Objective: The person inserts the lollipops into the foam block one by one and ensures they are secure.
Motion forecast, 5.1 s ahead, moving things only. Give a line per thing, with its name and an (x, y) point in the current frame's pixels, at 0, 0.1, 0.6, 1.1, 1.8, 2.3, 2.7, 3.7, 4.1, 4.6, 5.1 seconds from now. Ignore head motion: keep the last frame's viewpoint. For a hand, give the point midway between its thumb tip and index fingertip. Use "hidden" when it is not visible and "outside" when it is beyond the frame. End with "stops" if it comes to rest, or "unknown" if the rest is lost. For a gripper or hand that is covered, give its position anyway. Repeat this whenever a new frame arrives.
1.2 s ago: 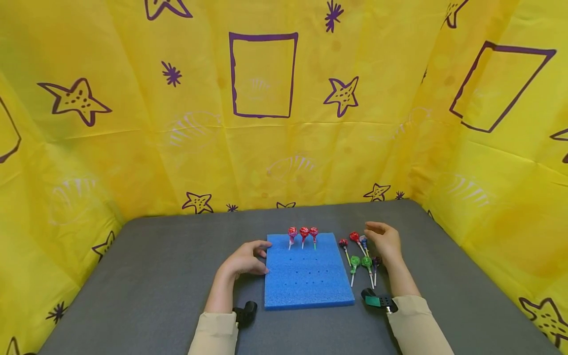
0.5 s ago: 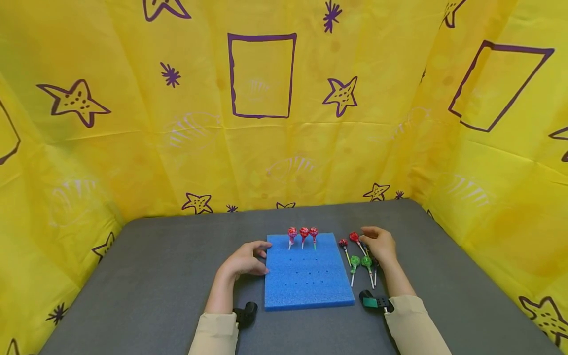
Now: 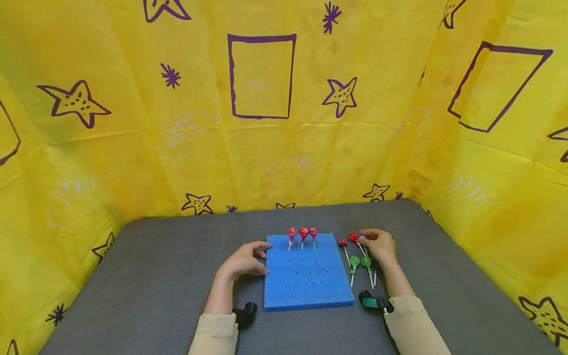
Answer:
blue and white lollipop: (363, 241) (363, 241) (363, 239) (365, 233) (349, 223) (333, 225) (313, 231) (297, 241) (294, 243) stops
right hand: (360, 238) (360, 238) (360, 236) (362, 229) (345, 221) (328, 223) (308, 230) (292, 240) stops

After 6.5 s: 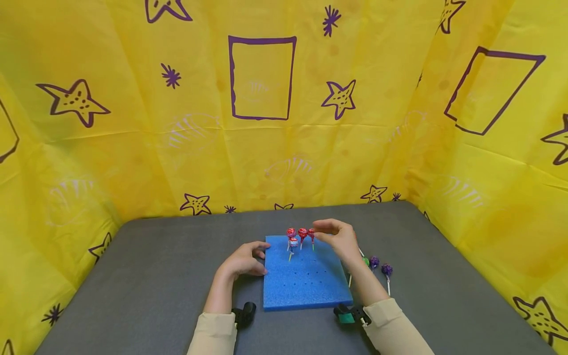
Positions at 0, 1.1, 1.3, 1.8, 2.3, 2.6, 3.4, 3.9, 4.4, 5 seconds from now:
right hand: (312, 231) (348, 226) (350, 229) (349, 234) (348, 236) (348, 237) (349, 239) (349, 239) (350, 233) (349, 231)

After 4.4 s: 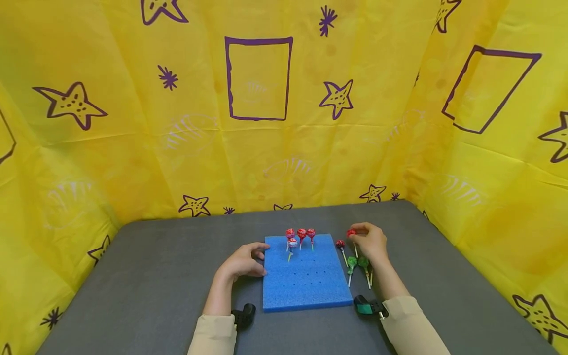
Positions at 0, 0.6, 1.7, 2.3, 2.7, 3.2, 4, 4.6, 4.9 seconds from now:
red lollipop with white stick: (351, 235) (349, 232) (339, 228) (326, 231) (318, 235) (311, 239) (307, 243) (304, 245) (303, 246)
right hand: (349, 233) (348, 230) (336, 227) (324, 231) (316, 235) (309, 239) (305, 243) (301, 245) (301, 246)

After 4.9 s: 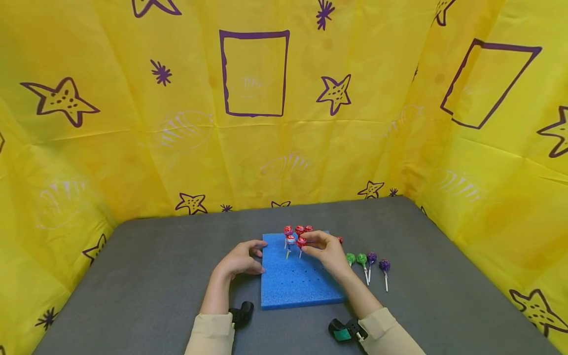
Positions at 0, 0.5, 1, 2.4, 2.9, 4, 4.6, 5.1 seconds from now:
right hand: (299, 244) (299, 243) (301, 241) (339, 230) (339, 234) stops

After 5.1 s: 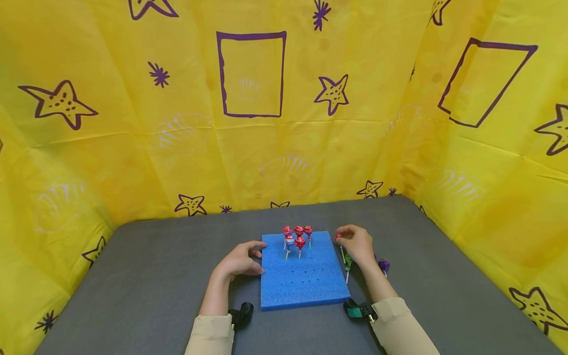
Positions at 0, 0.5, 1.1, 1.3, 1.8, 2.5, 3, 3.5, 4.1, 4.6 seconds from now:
dark red lollipop with yellow-green stick: (338, 238) (337, 235) (331, 234) (330, 234) (325, 232) (318, 237) (314, 239) stops
right hand: (336, 236) (335, 233) (328, 233) (326, 233) (321, 231) (314, 235) (311, 239) (310, 241) (310, 241) (318, 234)

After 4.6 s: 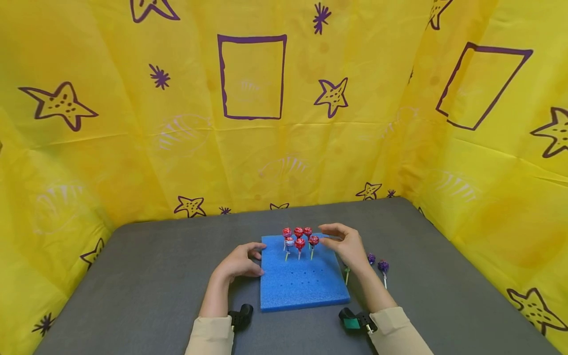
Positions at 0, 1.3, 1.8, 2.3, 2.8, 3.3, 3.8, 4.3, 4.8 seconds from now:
purple lollipop: (383, 268) (383, 268) (383, 268) (382, 268) (382, 267) (384, 262) (383, 247) (375, 232) (365, 227)
right hand: (318, 235) (378, 242) (381, 259) (380, 264) (379, 265) (381, 260) (380, 243) (374, 229) (363, 224)

